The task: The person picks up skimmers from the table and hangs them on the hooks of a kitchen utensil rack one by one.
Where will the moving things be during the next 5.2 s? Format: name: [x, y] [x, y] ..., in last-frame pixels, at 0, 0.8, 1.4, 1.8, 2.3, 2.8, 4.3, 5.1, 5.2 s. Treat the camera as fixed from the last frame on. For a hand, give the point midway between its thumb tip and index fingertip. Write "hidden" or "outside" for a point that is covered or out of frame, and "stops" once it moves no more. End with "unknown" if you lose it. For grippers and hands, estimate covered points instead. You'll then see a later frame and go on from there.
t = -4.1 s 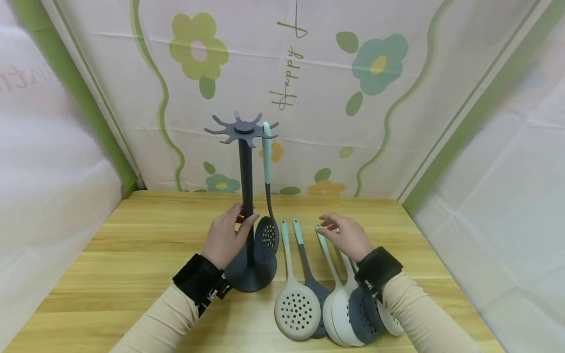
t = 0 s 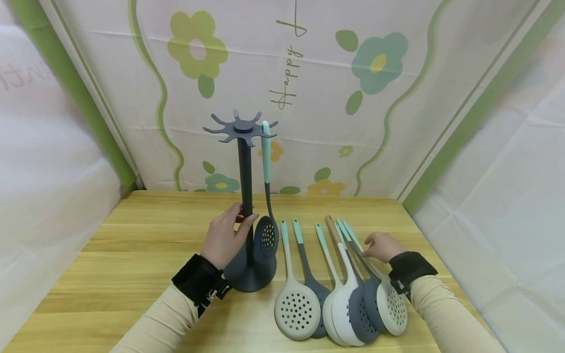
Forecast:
right hand: [367, 252] [368, 257] [370, 259] [371, 260] [369, 262] [369, 264] [372, 261] stops

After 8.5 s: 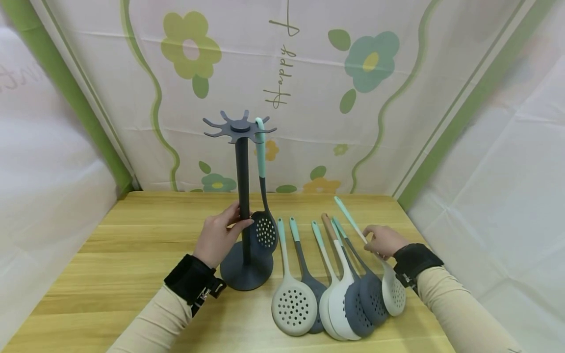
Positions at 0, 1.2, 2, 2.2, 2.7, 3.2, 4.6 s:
beige skimmer with mint handle: [384, 263] [382, 260] [379, 255] [378, 254] [376, 253] [374, 251] [358, 237]
right hand: [366, 246] [362, 242] [359, 240] [358, 239] [356, 238] [354, 235] [344, 230]

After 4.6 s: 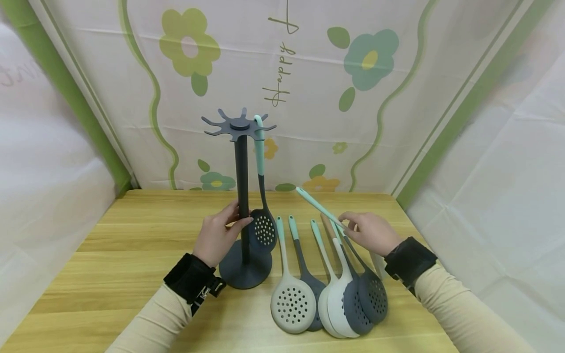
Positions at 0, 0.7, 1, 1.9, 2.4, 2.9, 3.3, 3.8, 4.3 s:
beige skimmer with mint handle: [357, 235] [351, 228] [349, 226] [340, 220] [338, 218] [335, 215] [329, 214] [322, 212] [322, 211]
right hand: [343, 228] [341, 222] [340, 219] [335, 217] [334, 216] [332, 214] [327, 216] [320, 217] [319, 216]

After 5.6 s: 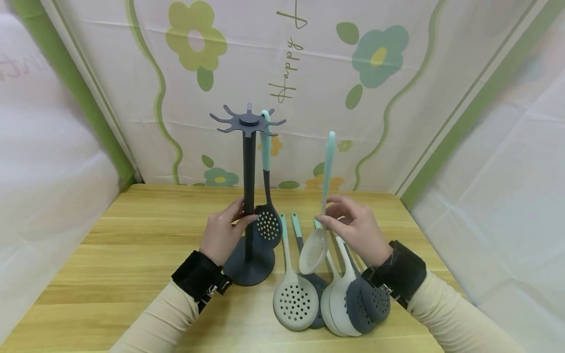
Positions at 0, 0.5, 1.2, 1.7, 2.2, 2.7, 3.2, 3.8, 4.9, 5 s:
beige skimmer with mint handle: [324, 207] [323, 205] [321, 203] [319, 201] [316, 199] [314, 197] [310, 194] [304, 193] [295, 194] [294, 194]
right hand: [321, 213] [320, 211] [319, 208] [317, 206] [314, 202] [312, 200] [307, 197] [301, 196] [293, 198] [291, 199]

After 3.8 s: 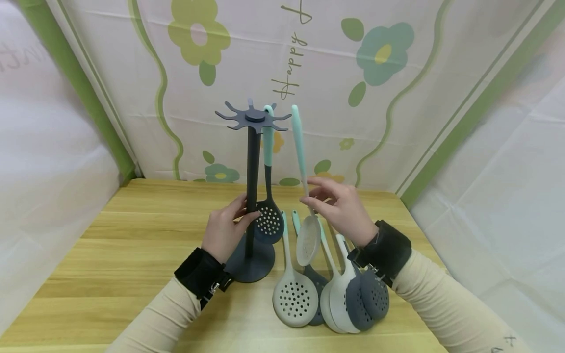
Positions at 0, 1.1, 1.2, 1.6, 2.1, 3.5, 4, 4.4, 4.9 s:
beige skimmer with mint handle: [306, 190] [297, 191] [296, 192] [290, 192] [286, 191] [283, 188] stops
right hand: [303, 193] [295, 195] [293, 196] [287, 197] [283, 195] [279, 198] [288, 197] [311, 195] [326, 198]

